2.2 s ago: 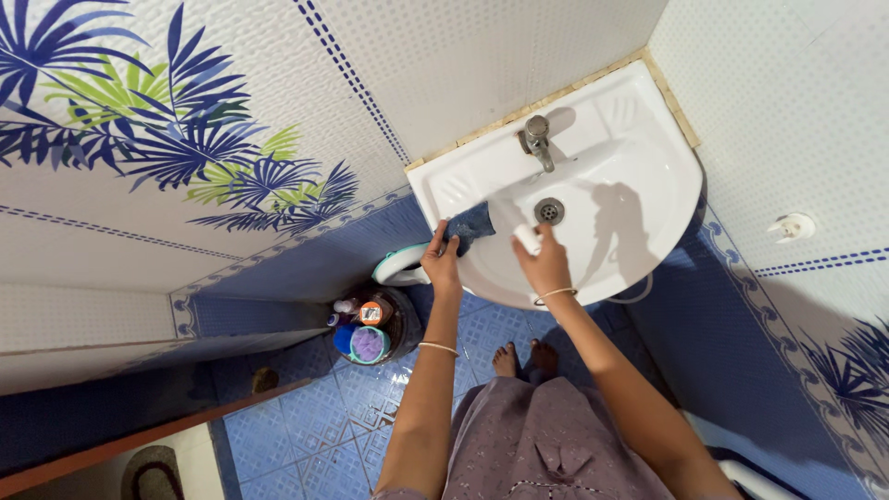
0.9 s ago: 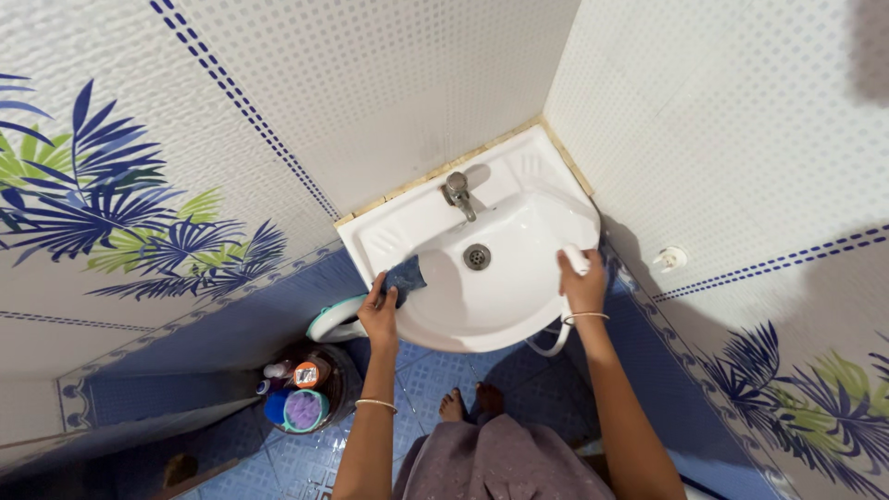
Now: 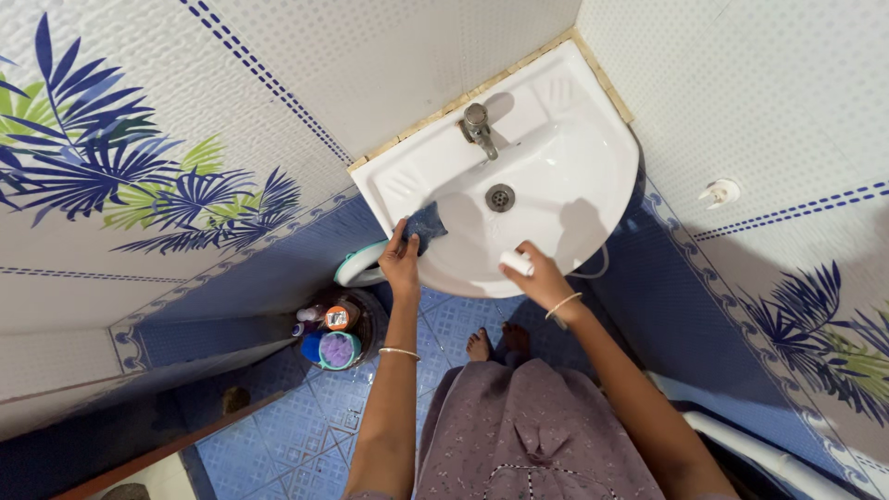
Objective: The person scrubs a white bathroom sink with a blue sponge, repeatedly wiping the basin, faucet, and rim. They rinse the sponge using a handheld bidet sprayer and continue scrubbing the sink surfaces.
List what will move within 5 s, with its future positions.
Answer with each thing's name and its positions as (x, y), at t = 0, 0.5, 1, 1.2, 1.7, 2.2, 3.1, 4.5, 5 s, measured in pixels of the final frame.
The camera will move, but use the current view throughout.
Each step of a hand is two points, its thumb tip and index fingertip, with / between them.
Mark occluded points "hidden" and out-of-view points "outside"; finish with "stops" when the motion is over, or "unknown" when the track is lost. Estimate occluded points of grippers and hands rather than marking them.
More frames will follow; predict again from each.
white handheld bidet sprayer: (518, 264) (606, 273) (642, 216) (599, 230) (518, 227) (510, 231) (586, 248) (513, 271) (537, 262)
left hand: (417, 236)/(403, 220) (420, 237)/(406, 219) (421, 242)/(408, 223) (426, 243)/(416, 222) (507, 245)/(510, 243) (515, 261)/(515, 259) (581, 266)/(566, 268) (511, 278)/(492, 289) (532, 272)/(513, 291)
right hand: (502, 268)/(514, 260) (590, 275)/(607, 270) (621, 207)/(639, 206) (578, 226)/(592, 224) (512, 212)/(518, 219) (509, 215)/(511, 224) (596, 173)/(595, 152) (547, 245)/(554, 219) (540, 261)/(531, 253)

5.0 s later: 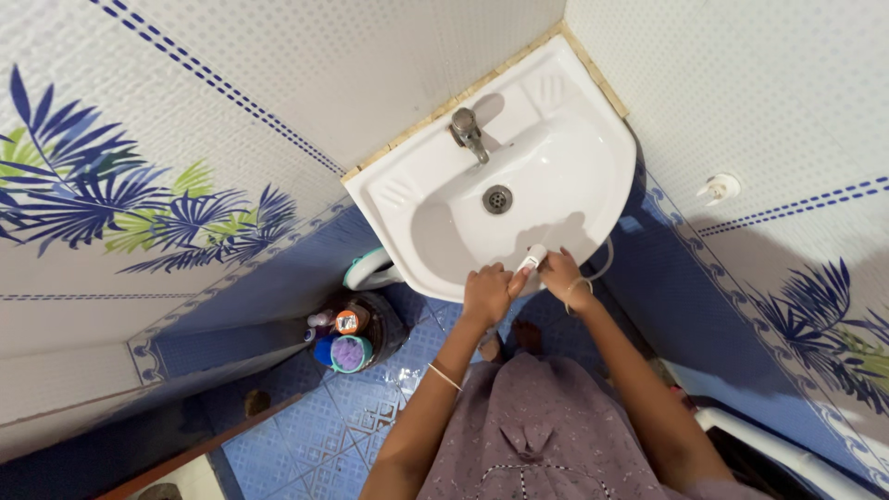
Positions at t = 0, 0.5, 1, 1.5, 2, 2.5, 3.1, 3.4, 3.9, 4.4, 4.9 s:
blue scrub sponge: hidden hidden (450, 256) (439, 270) (442, 272) (438, 267) (427, 269) (429, 268) (434, 268) stops
white handheld bidet sprayer: (531, 262) (568, 243) (574, 240) (535, 241) (518, 243) (482, 227) (464, 281) (493, 302) (586, 307) (641, 278) (630, 212)
left hand: (526, 273)/(508, 292) (555, 274)/(551, 265) (456, 264)/(452, 241) (433, 269)/(430, 250) (434, 270)/(432, 254) (435, 262)/(428, 244) (422, 265)/(408, 248) (420, 265)/(406, 248) (430, 261)/(420, 243) (437, 259)/(429, 242) (437, 262)/(425, 240)
right hand: (537, 261)/(529, 253) (560, 245)/(585, 221) (571, 226)/(584, 192) (526, 242)/(541, 200) (511, 245)/(534, 207) (475, 233)/(487, 189) (454, 284)/(455, 247) (485, 309)/(484, 273) (577, 307)/(586, 278) (637, 270)/(656, 248) (622, 207)/(647, 178)

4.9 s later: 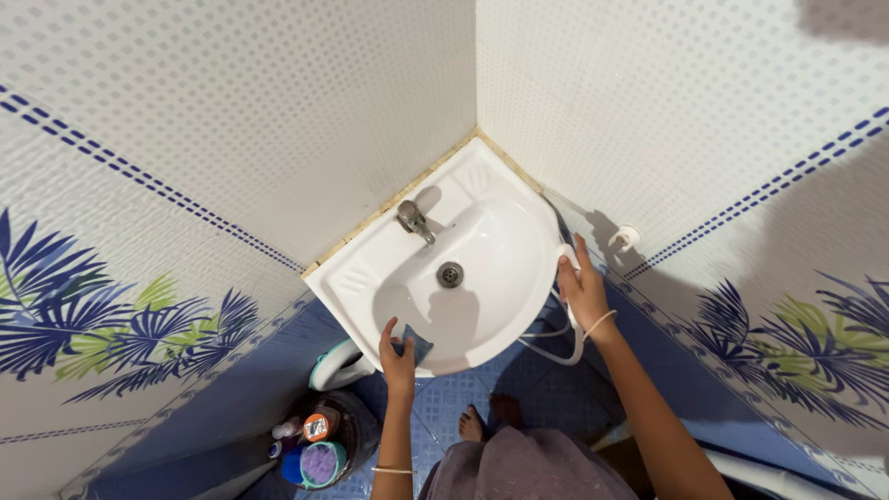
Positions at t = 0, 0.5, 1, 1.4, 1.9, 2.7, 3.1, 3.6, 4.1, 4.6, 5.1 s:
blue scrub sponge: (414, 344) (411, 348) (409, 353) (405, 349) (403, 351) (421, 354) (435, 337) (444, 320) (451, 317) (485, 306) (480, 248)
white handheld bidet sprayer: (569, 265) (526, 258) (478, 275) (447, 292) (436, 331) (533, 326) (665, 248) (661, 206) stops
left hand: (410, 340)/(396, 320) (406, 343)/(387, 324) (404, 350)/(387, 332) (397, 347)/(379, 332) (393, 350)/(386, 337) (422, 347)/(416, 328) (436, 332)/(427, 306) (433, 315)/(420, 294) (444, 310)/(429, 291) (482, 318)/(473, 291) (439, 333)/(430, 315)
right hand: (561, 261)/(577, 235) (514, 257)/(527, 227) (460, 281)/(467, 247) (427, 304)/(428, 267) (415, 345)/(411, 313) (513, 333)/(517, 305) (643, 250)/(645, 226) (647, 201)/(650, 182) (556, 268)/(571, 244) (480, 288)/(477, 286) (474, 260)/(486, 284)

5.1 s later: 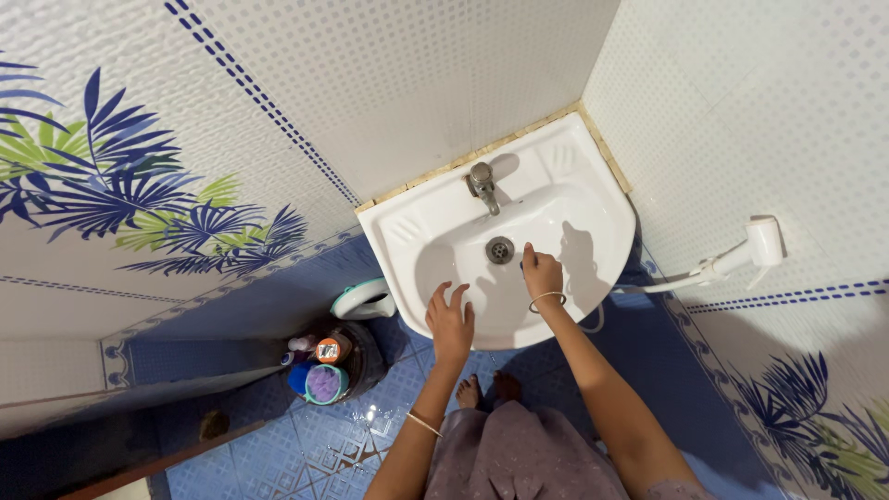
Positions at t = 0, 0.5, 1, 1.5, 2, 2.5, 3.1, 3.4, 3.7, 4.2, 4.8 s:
blue scrub sponge: (536, 234) (548, 176) (507, 156) (531, 132) (554, 135) (561, 134) (583, 178) (590, 196) (576, 186) (584, 193) (581, 196)
left hand: (469, 307)/(466, 287) (470, 292)/(458, 268) (461, 287)/(456, 267) (459, 290)/(458, 270) (458, 292)/(459, 276) (458, 295)/(459, 286) stops
right hand: (524, 244)/(528, 272) (527, 189)/(555, 149) (500, 176)/(501, 164) (520, 151)/(524, 120) (547, 148)/(557, 130) (557, 150)/(560, 130) (598, 207)/(578, 178) (599, 216)/(582, 195) (581, 206)/(570, 188) (583, 206)/(575, 189) (571, 198)/(577, 192)

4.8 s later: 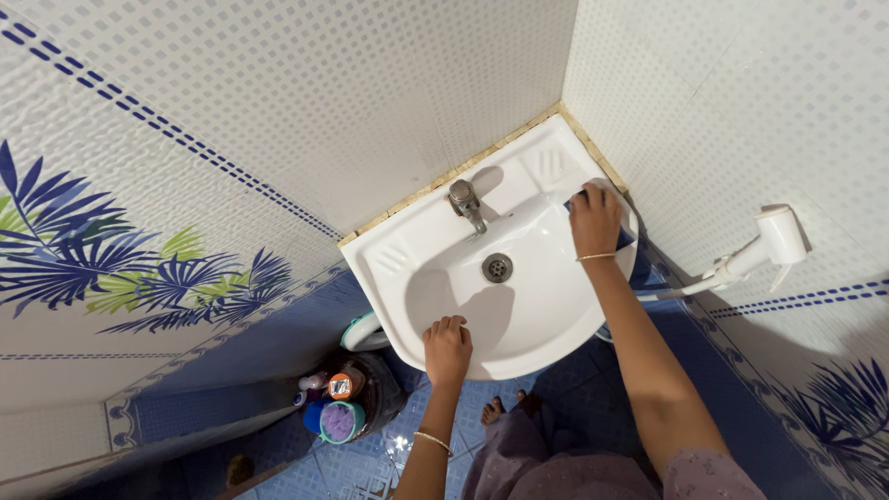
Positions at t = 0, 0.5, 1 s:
right hand: (570, 208)/(575, 202) (565, 199)/(580, 182) (568, 198)/(576, 185)

